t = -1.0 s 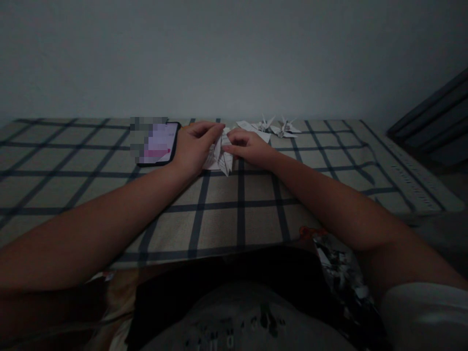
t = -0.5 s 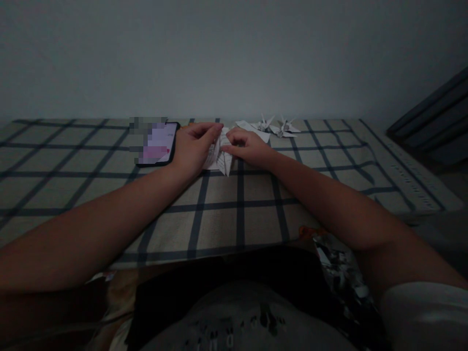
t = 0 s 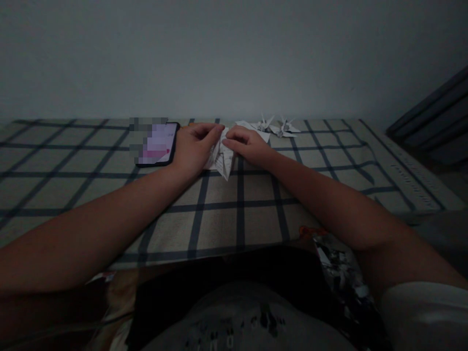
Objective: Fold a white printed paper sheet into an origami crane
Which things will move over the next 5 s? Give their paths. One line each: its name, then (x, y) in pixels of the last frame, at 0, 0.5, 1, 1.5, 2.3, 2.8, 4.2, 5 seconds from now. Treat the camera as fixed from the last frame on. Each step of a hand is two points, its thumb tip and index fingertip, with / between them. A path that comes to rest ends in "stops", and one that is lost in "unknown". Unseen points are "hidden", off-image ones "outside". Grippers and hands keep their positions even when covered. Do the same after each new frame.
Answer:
partly folded white printed paper crane: (224, 154) (226, 151) (226, 155) (228, 158) (227, 160) (227, 160) (227, 131) (231, 137)
left hand: (222, 128)/(222, 132) (225, 130)/(225, 135) (226, 132)/(226, 137) (231, 137)/(230, 142) (230, 141)/(229, 146) (231, 139)/(228, 145) (216, 118)/(223, 122) (228, 132)/(228, 137)
right hand: (222, 143)/(230, 147) (224, 136)/(235, 144) (224, 132)/(233, 140) (226, 129)/(232, 135) (226, 133)/(233, 140) (224, 132)/(230, 139) (226, 126)/(230, 130) (225, 128)/(232, 134)

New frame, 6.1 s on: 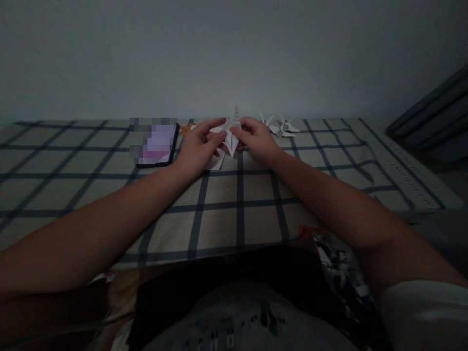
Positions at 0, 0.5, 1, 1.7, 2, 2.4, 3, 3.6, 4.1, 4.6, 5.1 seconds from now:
partly folded white printed paper crane: (232, 136) (232, 136) (233, 134) (234, 132) (236, 129) (236, 129) (233, 135) (227, 136) (227, 134) (227, 133) (226, 126)
left hand: (230, 130)/(226, 123) (230, 136)/(226, 121) (231, 139)/(223, 119) (233, 139)/(225, 116) (235, 143)/(227, 115) (234, 147)/(226, 116) (229, 136)/(226, 120) (218, 128)/(219, 131) (225, 133)/(217, 117) (224, 125)/(215, 111) (230, 129)/(225, 130)
right hand: (226, 127)/(231, 133) (226, 129)/(231, 132) (227, 128)/(234, 132) (229, 126)/(237, 131) (231, 121)/(239, 129) (232, 119)/(239, 129) (228, 127)/(233, 131) (231, 129)/(227, 129) (227, 130)/(229, 122) (227, 128)/(228, 121) (226, 127)/(236, 133)

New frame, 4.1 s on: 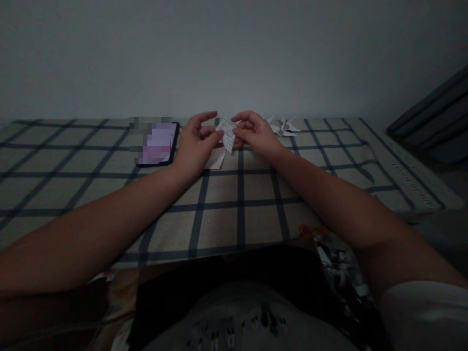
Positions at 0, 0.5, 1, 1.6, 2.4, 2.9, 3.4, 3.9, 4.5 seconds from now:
partly folded white printed paper crane: (227, 134) (227, 132) (227, 125) (229, 122) (229, 118) (225, 129) (223, 133) (224, 132) (230, 137)
left hand: (225, 132)/(218, 116) (224, 124)/(215, 110) (230, 129)/(225, 129) (232, 136)/(228, 139) (234, 137)/(228, 142) (220, 119)/(217, 130) (218, 126)/(220, 133) (219, 124)/(224, 131) (225, 132)/(225, 131)
right hand: (227, 129)/(230, 122) (228, 127)/(228, 120) (226, 127)/(236, 132) (226, 129)/(236, 131) (224, 132)/(230, 138) (222, 142)/(232, 146) (227, 131)/(227, 121) (228, 133)/(227, 124) (227, 129)/(231, 132)

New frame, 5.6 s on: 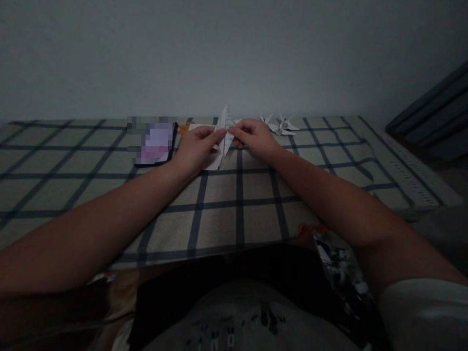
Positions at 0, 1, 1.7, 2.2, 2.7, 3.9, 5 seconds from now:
left hand: (226, 130)/(222, 137) (222, 124)/(220, 137) (221, 130)/(216, 134) (225, 134)/(223, 134) (228, 135)/(222, 141) (231, 144)/(229, 143) (229, 142)/(224, 148)
right hand: (223, 126)/(233, 137) (222, 128)/(235, 138) (224, 126)/(227, 124) (227, 139)/(227, 137) (229, 142)/(228, 138) (230, 139)/(232, 137) (225, 136)/(227, 131)

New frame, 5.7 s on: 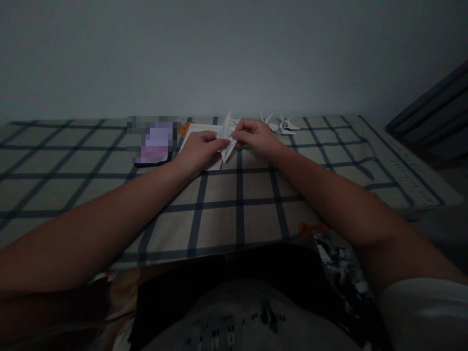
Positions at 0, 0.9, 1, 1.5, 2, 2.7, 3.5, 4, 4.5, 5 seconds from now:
partly folded white printed paper crane: (227, 137) (221, 129) (221, 129) (217, 129) (214, 127) (217, 134) (221, 137) stops
left hand: (230, 143)/(228, 143) (227, 134)/(220, 143) (226, 134)/(219, 143) (223, 127)/(219, 137) (214, 125)/(213, 132) (222, 130)/(218, 134) (218, 126)/(214, 134) unknown
right hand: (228, 134)/(237, 137) (221, 139)/(232, 144) (221, 139)/(233, 144) (221, 140)/(232, 149) (222, 142)/(229, 147) (226, 139)/(234, 143) (228, 137)/(235, 138) (224, 139)/(227, 135) (225, 145)/(226, 140) (225, 145)/(226, 140)

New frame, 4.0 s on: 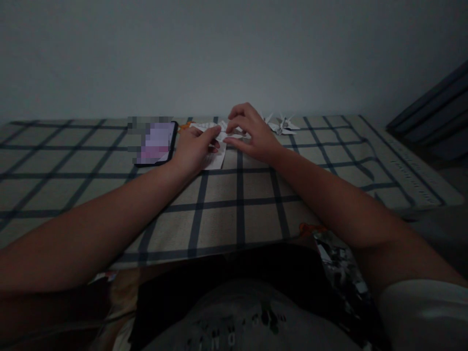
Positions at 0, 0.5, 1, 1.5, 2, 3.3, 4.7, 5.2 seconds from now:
right hand: (224, 139)/(228, 135) (225, 144)/(226, 140) (225, 145)/(226, 139) (223, 149)/(228, 141) (226, 144)/(227, 141) (228, 134)/(231, 135) (227, 133)/(229, 132) (224, 132)/(229, 125)

